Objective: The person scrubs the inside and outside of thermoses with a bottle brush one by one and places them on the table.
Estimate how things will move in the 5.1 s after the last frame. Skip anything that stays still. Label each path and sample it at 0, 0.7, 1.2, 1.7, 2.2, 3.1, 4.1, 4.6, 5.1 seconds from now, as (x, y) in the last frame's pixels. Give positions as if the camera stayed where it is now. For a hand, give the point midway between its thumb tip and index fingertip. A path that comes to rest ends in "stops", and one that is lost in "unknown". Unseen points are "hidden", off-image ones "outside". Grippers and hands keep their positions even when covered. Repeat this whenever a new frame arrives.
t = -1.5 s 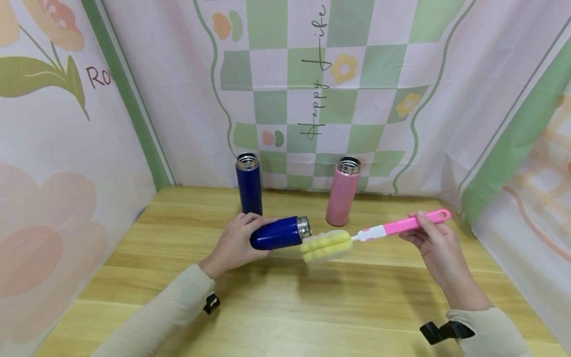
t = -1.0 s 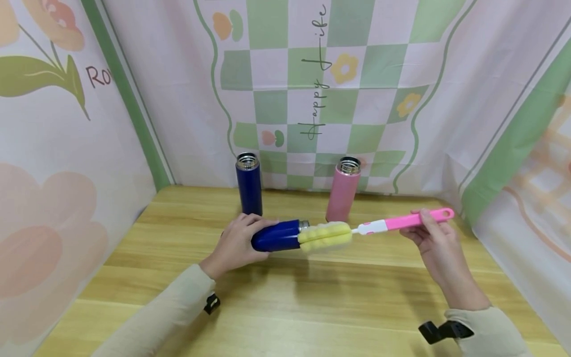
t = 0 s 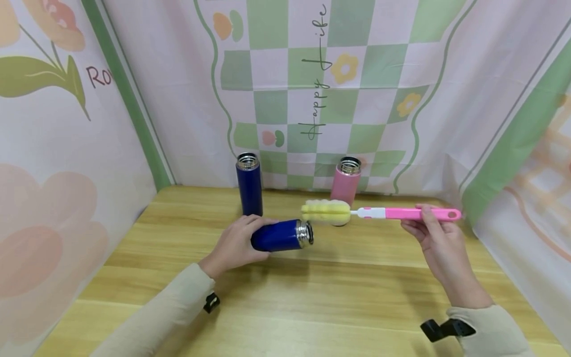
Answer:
blue thermos: (280, 236) (270, 233) (269, 235) (272, 236) (275, 231) (268, 220) (274, 236) stops
bottle brush with pink handle and yellow sponge: (381, 213) (381, 216) (376, 215) (372, 213) (367, 215) (355, 250) (364, 226) (368, 221) (373, 215)
left hand: (285, 238) (285, 229) (284, 222) (284, 220) (281, 212) (269, 202) (279, 214) (286, 226) (287, 226)
right hand: (430, 210) (430, 214) (430, 213) (423, 213) (417, 216) (401, 235) (412, 219) (417, 216) (425, 214)

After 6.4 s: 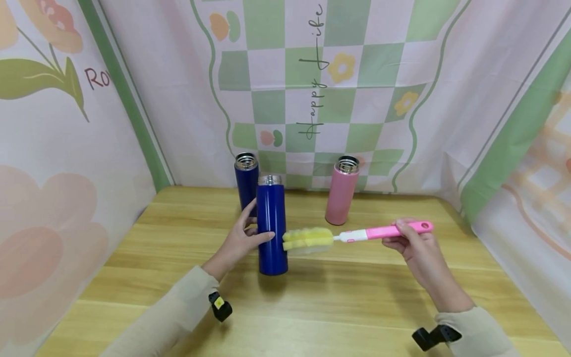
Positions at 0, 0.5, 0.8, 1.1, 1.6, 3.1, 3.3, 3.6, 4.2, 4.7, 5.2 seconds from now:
blue thermos: (272, 225) (271, 224) (270, 224) (273, 226) (276, 234) (276, 239) (276, 239) (278, 238) (276, 233) (273, 225) (270, 223)
bottle brush with pink handle and yellow sponge: (359, 236) (357, 248) (357, 249) (357, 246) (361, 238) (371, 212) (370, 212) (367, 214) (363, 225) (358, 237) (356, 251)
left hand: (277, 214) (275, 214) (273, 213) (274, 214) (283, 219) (285, 225) (284, 225) (283, 224) (281, 220) (274, 213) (269, 210)
right hand: (407, 225) (404, 231) (404, 232) (403, 229) (408, 224) (418, 209) (418, 210) (416, 211) (410, 218) (404, 226) (400, 233)

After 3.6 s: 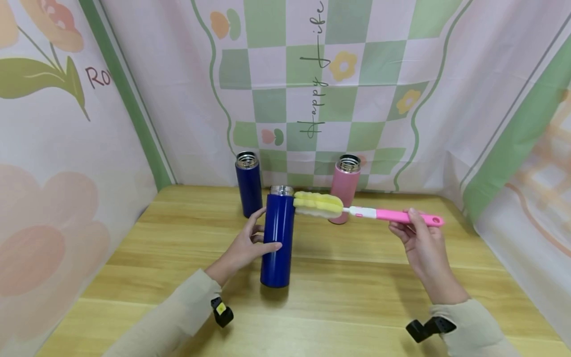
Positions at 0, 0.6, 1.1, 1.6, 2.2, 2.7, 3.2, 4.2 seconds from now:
blue thermos: (278, 237) (277, 232) (273, 225) (270, 222) (271, 230) (271, 234) (273, 241) (275, 239)
bottle brush with pink handle and yellow sponge: (368, 213) (364, 224) (359, 236) (357, 251) (355, 251) (355, 240) (359, 227) (367, 213)
left hand: (284, 223) (282, 220) (275, 212) (270, 209) (271, 214) (277, 217) (282, 224) (282, 221)
right hand: (417, 211) (412, 217) (406, 225) (402, 232) (398, 231) (399, 226) (405, 217) (415, 211)

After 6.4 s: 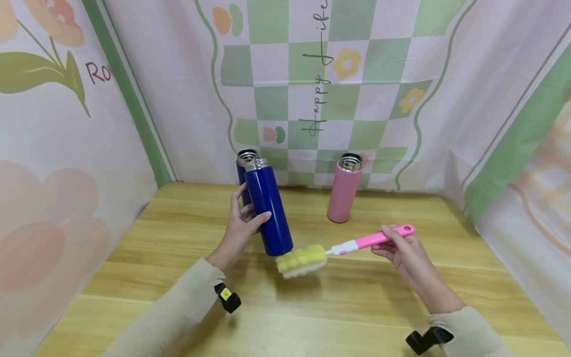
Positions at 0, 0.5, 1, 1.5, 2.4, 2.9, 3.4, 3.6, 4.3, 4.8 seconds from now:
blue thermos: (269, 208) (271, 204) (275, 205) (274, 209) (275, 209) (278, 209) (277, 212) (278, 212) (282, 211) (285, 207)
bottle brush with pink handle and yellow sponge: (346, 248) (333, 247) (330, 246) (337, 246) (340, 248) (331, 248) (337, 246) (338, 248) (347, 251) (363, 252)
left hand: (269, 197) (271, 194) (274, 194) (276, 197) (276, 199) (277, 198) (277, 200) (279, 201) (285, 204) (293, 202)
right hand: (392, 230) (380, 231) (375, 231) (382, 231) (384, 233) (376, 233) (381, 231) (383, 232) (392, 236) (408, 237)

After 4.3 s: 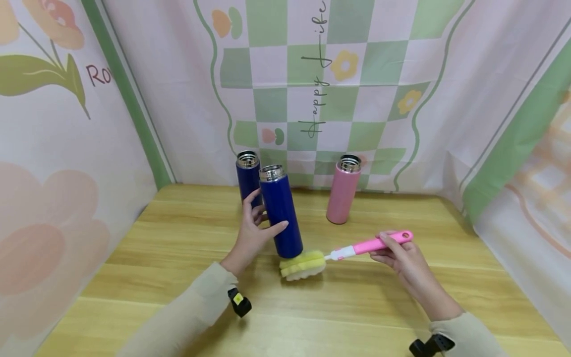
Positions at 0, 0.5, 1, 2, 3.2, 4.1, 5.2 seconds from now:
blue thermos: (281, 212) (284, 208) (287, 200) (295, 190) (296, 187) stops
bottle brush with pink handle and yellow sponge: (346, 252) (363, 253) (375, 251) (376, 247) (385, 244) (395, 241) (405, 245)
left hand: (285, 205) (292, 203) (297, 198) (304, 189) (306, 185) (316, 187) (354, 186)
right hand: (390, 236) (406, 237) (420, 238) (420, 236) (429, 234) (441, 232) (450, 237)

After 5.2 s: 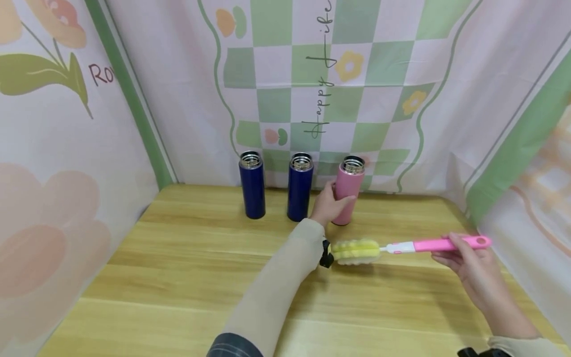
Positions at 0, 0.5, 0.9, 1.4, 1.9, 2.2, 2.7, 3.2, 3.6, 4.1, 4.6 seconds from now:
bottle brush with pink handle and yellow sponge: (410, 247) (411, 245) (411, 245) (409, 245) (407, 240) (407, 240) (412, 236) (412, 228) (406, 227) (403, 226) (393, 222)
pink thermos: (347, 190) (348, 196) (344, 204) (328, 212) (310, 217) (303, 221) (300, 225) (296, 229) stops
left hand: (358, 187) (359, 192) (356, 200) (340, 209) (323, 216) (314, 223) (306, 227) (302, 229) stops
right hand: (455, 239) (460, 236) (467, 234) (465, 233) (463, 231) (465, 230) (470, 227) (473, 222) (467, 220) (461, 217) (449, 212)

